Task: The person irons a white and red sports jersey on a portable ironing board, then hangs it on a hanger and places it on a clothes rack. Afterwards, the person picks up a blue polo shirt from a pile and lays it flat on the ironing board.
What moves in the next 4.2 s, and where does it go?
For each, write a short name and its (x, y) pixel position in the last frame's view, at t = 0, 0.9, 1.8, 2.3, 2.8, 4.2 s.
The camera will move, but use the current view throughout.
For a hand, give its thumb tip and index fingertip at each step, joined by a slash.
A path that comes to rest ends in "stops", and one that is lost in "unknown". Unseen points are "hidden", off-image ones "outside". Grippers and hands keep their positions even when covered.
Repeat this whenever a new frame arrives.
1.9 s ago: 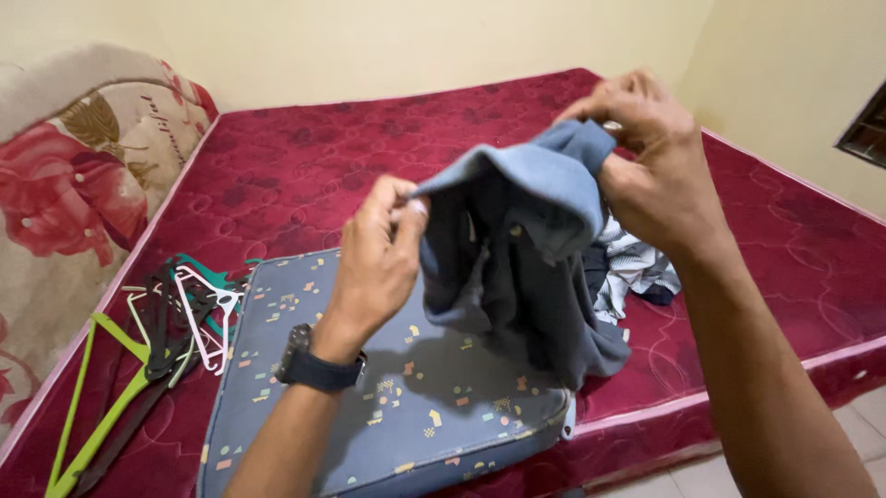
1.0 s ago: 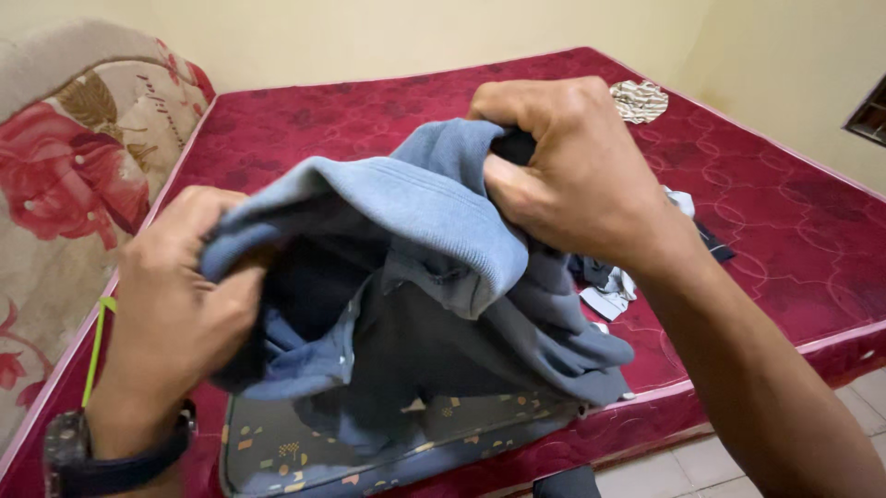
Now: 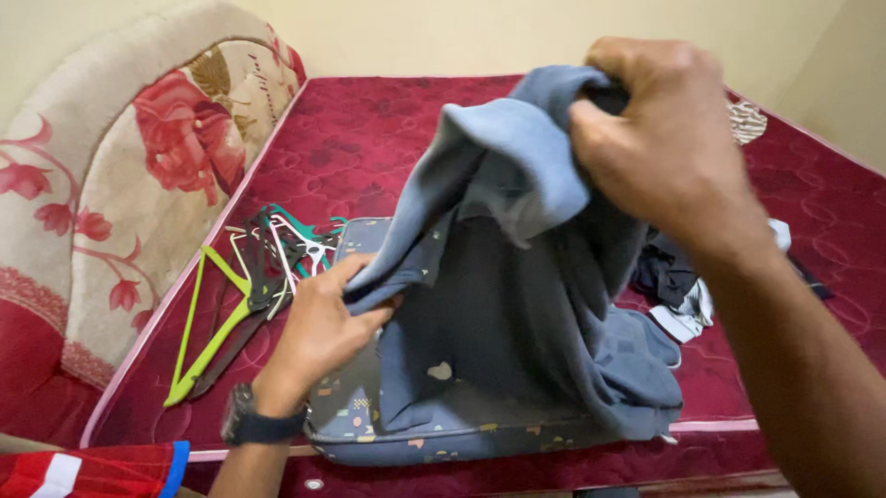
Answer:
blue polo shirt: (509, 270) (411, 241) (440, 178) (461, 273) (482, 325) (472, 334)
left hand: (390, 306)/(384, 261) (95, 60)/(133, 73) (165, 158)/(183, 123) (156, 148)/(165, 138) (267, 217)/(271, 221) (305, 245)/(309, 240)
right hand: (591, 104)/(588, 92) (690, 145)/(678, 134) outside/(864, 57) (797, 79)/(759, 94) (695, 142)/(677, 164) (612, 211)/(619, 216)

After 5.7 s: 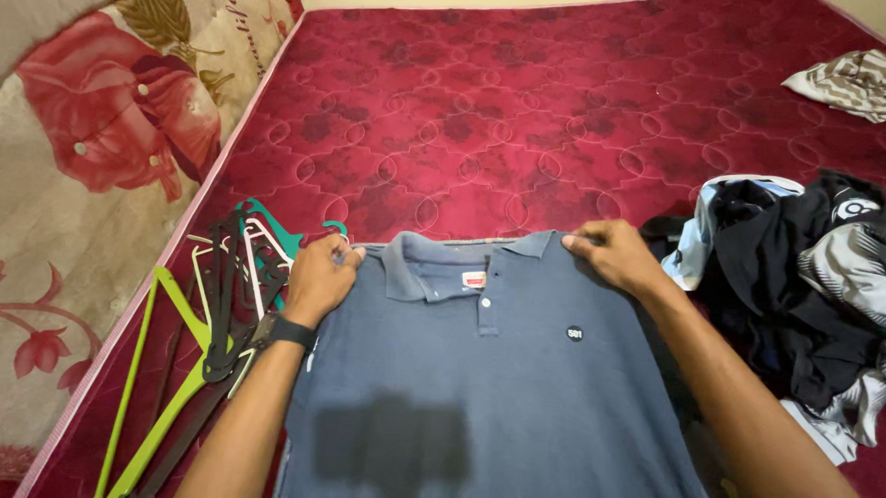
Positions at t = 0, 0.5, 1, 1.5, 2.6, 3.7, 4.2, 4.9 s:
blue polo shirt: (485, 387) (479, 370) (487, 379) (484, 376) (485, 372) (484, 366) (486, 371) (500, 410)
left hand: (364, 252)/(347, 258) (360, 232)/(345, 240) (403, 247)/(387, 232) (416, 225)/(407, 210) (391, 245)/(395, 236) (391, 243)/(383, 233) (367, 249)/(362, 233) (425, 452)/(400, 381)
right hand: (567, 242)/(577, 251) (572, 224)/(569, 220) (564, 248)/(541, 208) (570, 248)/(556, 257) (540, 211)/(556, 222) (574, 244)/(590, 235) (572, 236)/(589, 225) (647, 391)/(674, 394)

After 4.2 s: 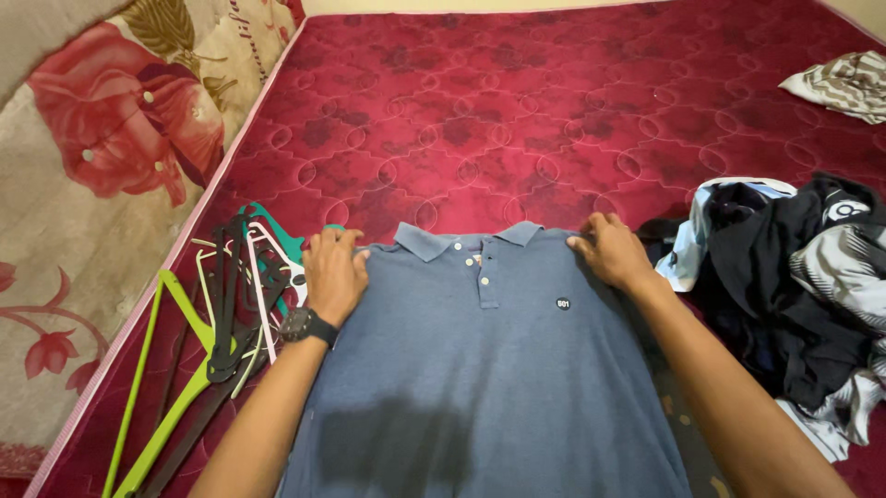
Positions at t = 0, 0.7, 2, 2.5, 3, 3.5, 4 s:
blue polo shirt: (485, 373) (497, 411) (520, 492) (517, 489) (520, 489) (509, 479) (506, 472)
left hand: (367, 254)/(362, 238) (422, 453)/(398, 383) outside outside outside outside outside
right hand: (569, 240)/(587, 229) (643, 392)/(671, 396) outside outside outside outside outside

